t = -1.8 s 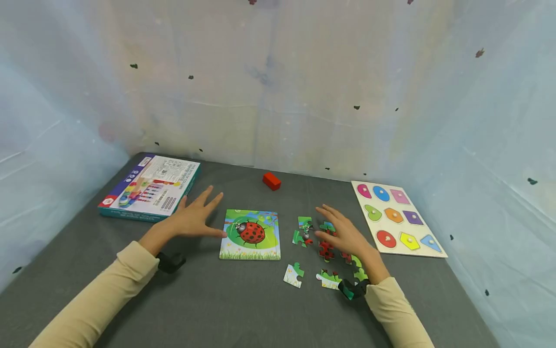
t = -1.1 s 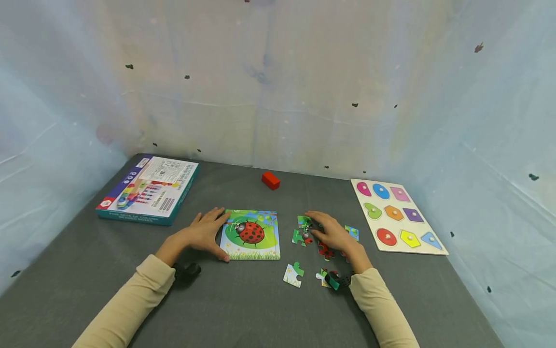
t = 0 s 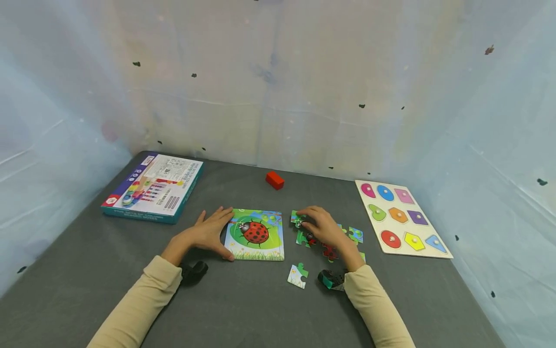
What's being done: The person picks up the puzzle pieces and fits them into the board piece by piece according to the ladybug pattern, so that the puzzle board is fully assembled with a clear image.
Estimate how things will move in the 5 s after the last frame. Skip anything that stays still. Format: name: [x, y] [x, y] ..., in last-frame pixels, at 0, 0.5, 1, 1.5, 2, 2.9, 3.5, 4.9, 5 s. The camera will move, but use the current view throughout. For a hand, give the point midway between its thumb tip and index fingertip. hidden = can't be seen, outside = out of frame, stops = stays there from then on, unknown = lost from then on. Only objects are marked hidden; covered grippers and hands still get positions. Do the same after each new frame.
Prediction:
green corner puzzle piece with ladybug antenna: [297, 217] [259, 221] [246, 224] [241, 216] stops
blue and green edge puzzle piece: [341, 229] [341, 229] [341, 229] [341, 229] [341, 229] [341, 229] [341, 229] [331, 226] [327, 224]
right hand: [296, 220] [257, 219] [241, 224] [239, 223] [237, 222] [253, 217] [312, 222] [329, 230] [324, 228]

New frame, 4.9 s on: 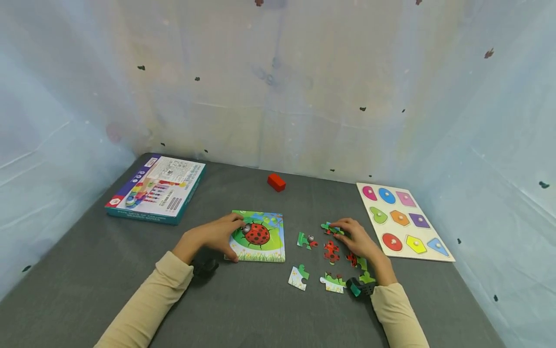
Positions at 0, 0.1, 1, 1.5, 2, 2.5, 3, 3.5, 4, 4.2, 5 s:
blue and green edge puzzle piece: [332, 228] [328, 226] [265, 219] [258, 219] stops
left hand: [239, 243] [240, 243] [240, 244] [240, 247] [241, 243] [253, 245] stops
right hand: [329, 232] [325, 230] [261, 224] [253, 225] [252, 226] [253, 226] [271, 216] [311, 218] [344, 231] [349, 233] [350, 237]

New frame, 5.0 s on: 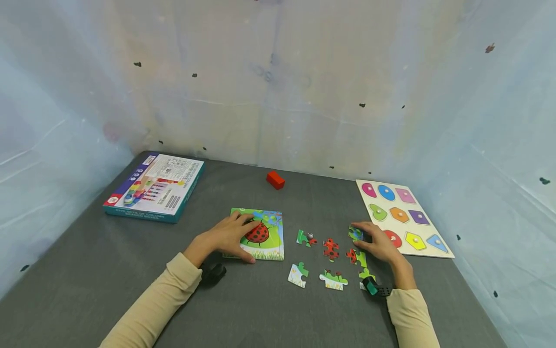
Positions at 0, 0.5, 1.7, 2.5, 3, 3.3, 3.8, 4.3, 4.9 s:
blue corner puzzle piece: [356, 233] [336, 222] [275, 220] stops
left hand: [255, 242] [255, 242] [256, 243] [256, 243] [255, 243] [255, 242] [242, 237] [239, 237] [233, 240]
right hand: [350, 234] [330, 225] [268, 224] [264, 226] stops

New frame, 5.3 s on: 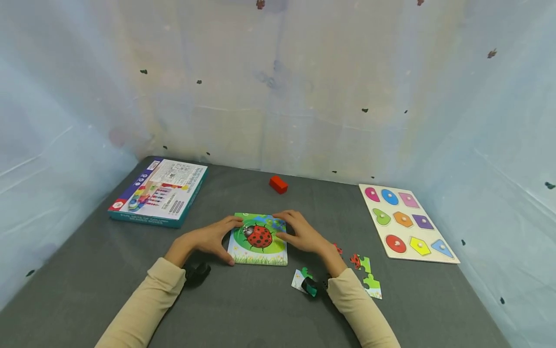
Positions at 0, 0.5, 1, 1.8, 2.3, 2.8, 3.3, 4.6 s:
green puzzle piece with ladybug head: hidden [309, 242] [309, 242] [279, 237] [247, 238] [243, 236] stops
right hand: [272, 227] [302, 239] [305, 245] [275, 239] [244, 238] stops

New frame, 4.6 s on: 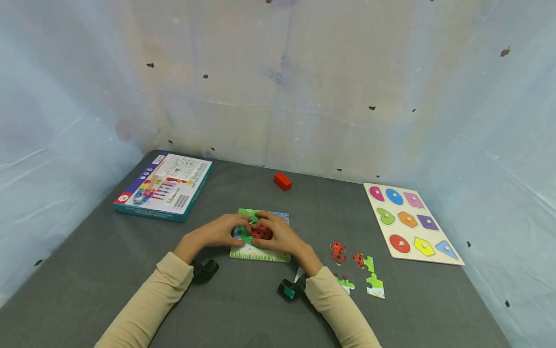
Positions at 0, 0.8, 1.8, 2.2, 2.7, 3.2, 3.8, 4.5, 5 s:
red spotted ladybug body puzzle piece: [338, 252] [338, 252] [338, 252] [339, 251] [327, 244] [288, 230] [267, 231] stops
left hand: [244, 241] [243, 252] stops
right hand: [248, 236] [264, 227] [329, 251] [331, 252] [320, 245] [281, 236] [257, 237] stops

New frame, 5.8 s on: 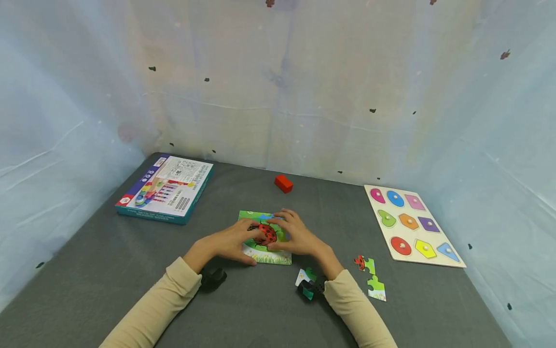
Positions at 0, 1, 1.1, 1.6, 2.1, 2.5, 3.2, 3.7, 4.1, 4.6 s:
red and green ladybug tail puzzle piece: [365, 264] [365, 264] [364, 262] [364, 261] [323, 245] [288, 236] [280, 236] stops
right hand: [266, 235] [356, 257] [358, 260] [356, 262] [317, 246] [281, 239] [268, 240] [272, 236] [278, 231] [278, 228]

